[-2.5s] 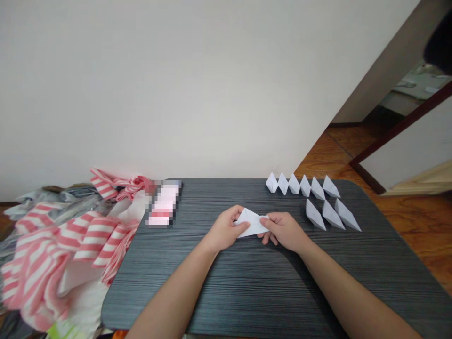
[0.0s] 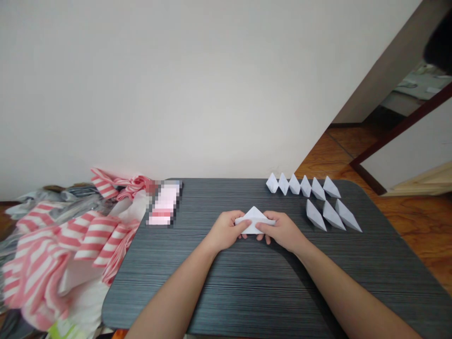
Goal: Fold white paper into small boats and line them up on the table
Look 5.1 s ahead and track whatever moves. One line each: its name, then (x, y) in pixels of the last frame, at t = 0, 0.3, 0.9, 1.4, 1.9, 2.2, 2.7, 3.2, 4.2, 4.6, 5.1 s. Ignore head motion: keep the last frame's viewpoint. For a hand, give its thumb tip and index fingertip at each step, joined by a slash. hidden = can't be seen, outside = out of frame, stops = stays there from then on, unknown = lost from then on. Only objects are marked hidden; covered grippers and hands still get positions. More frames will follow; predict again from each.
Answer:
left hand: (251, 221)/(252, 226) (252, 223)/(252, 229) (247, 217)/(247, 224) (242, 212)/(243, 219) (242, 210)/(244, 216) (246, 214)/(248, 212) (253, 224)/(255, 218) (250, 219)/(250, 222) (252, 221)/(252, 222) (250, 218)/(248, 219) (248, 216)/(247, 218)
right hand: (256, 225)/(257, 227) (256, 226)/(256, 231) (263, 217)/(264, 226) (265, 214)/(267, 224) (267, 214)/(268, 225) (271, 212)/(265, 207) (266, 219)/(261, 218) (261, 222)/(256, 208) (260, 221)/(256, 218) (267, 219)/(259, 214) (262, 229)/(252, 223)

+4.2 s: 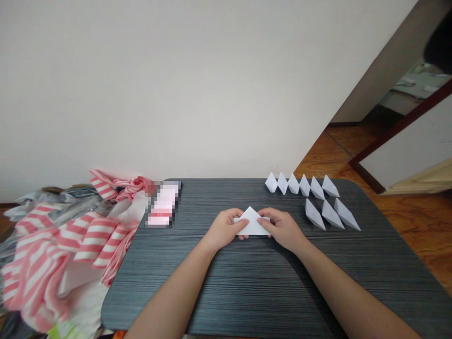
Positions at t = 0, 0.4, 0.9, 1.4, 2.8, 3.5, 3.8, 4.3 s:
white folded paper: (252, 223) (249, 220) (249, 218) (249, 213) (252, 209) (250, 211) (249, 215) (248, 214)
left hand: (251, 221)/(251, 221) (249, 218)/(247, 219) (247, 216)/(246, 217) (250, 222)/(251, 211) (245, 213)/(244, 214) (245, 214)/(240, 206) (251, 222)/(247, 209) (249, 219)/(247, 215)
right hand: (259, 221)/(255, 218) (266, 219)/(258, 213) (261, 229)/(251, 223) (262, 219)/(256, 219) (265, 216)/(261, 214) (263, 215)/(260, 210) (262, 219)/(257, 212) (259, 220)/(257, 221)

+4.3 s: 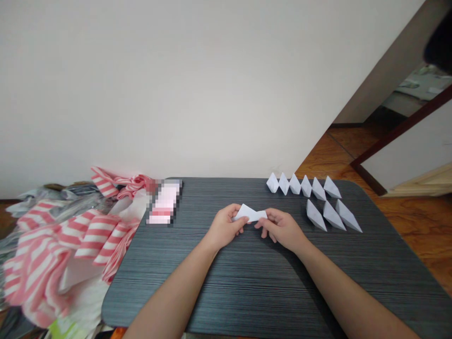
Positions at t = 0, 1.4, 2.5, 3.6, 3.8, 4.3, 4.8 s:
white folded paper: (249, 214) (250, 213) (251, 215) (255, 211) (257, 209) (260, 211) (256, 211)
left hand: (250, 218)/(248, 214) (251, 218)/(248, 214) (254, 222)/(251, 217) (248, 216)/(246, 213) (247, 215)/(245, 214) (250, 216)/(247, 217) (251, 218)/(249, 224)

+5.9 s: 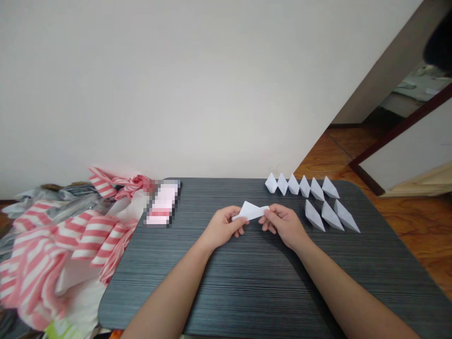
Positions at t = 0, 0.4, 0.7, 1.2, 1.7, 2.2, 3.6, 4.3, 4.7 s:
white folded paper: (250, 211) (247, 214) (249, 215) (247, 218) (244, 214) (245, 214) (246, 220) stops
right hand: (265, 211)/(263, 219) (263, 215)/(264, 207) (261, 219)/(260, 213) (259, 220)/(255, 222) (262, 220)/(254, 211) (260, 220)/(254, 215) (259, 220)/(256, 225) stops

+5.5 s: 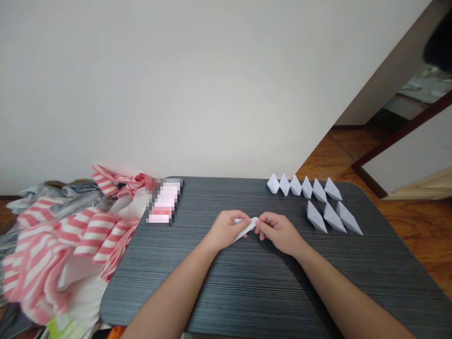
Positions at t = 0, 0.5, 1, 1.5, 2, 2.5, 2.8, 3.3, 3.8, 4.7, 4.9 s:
white folded paper: (246, 228) (245, 230) (243, 231) (243, 231) (246, 229) (246, 230) (246, 230) (246, 230) (244, 224) (256, 215) (255, 216)
left hand: (253, 221)/(254, 226) (252, 220)/(253, 225) (251, 220)/(251, 224) (251, 221)/(252, 226) (252, 222)/(254, 228) (253, 223)/(254, 229) (253, 224)/(255, 230) (254, 223)/(255, 229) (246, 215)/(251, 211) (250, 219)/(249, 223) (250, 220)/(249, 224)
right hand: (257, 223)/(258, 231) (258, 223)/(256, 222) (260, 224)/(255, 225) (259, 227)/(255, 228) (261, 223)/(255, 224) (259, 226)/(259, 235) (257, 227)/(258, 235) (257, 226)/(258, 235) (261, 219)/(263, 228) (271, 210)/(264, 221) (269, 212)/(265, 219)

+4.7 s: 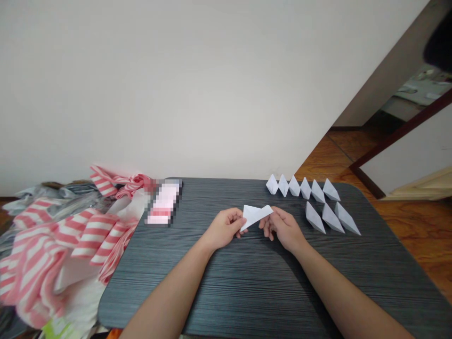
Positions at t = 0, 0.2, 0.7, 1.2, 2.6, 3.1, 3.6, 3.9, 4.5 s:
white folded paper: (254, 216) (253, 217) (252, 220) (249, 216) (245, 215) (246, 215) (248, 218) stops
left hand: (249, 220)/(247, 224) (249, 221)/(248, 224) (252, 225)/(254, 228) (249, 219)/(253, 217) (247, 218)/(252, 222) (248, 219)/(252, 223) (250, 221)/(255, 224) (250, 222)/(254, 225) (250, 221)/(251, 216)
right hand: (270, 211)/(263, 222) (267, 213)/(264, 219) (260, 219)/(262, 226) (261, 219)/(261, 212) (262, 219)/(257, 214) (260, 221)/(254, 216) (260, 219)/(258, 224) (261, 218)/(257, 223) (258, 220)/(256, 214)

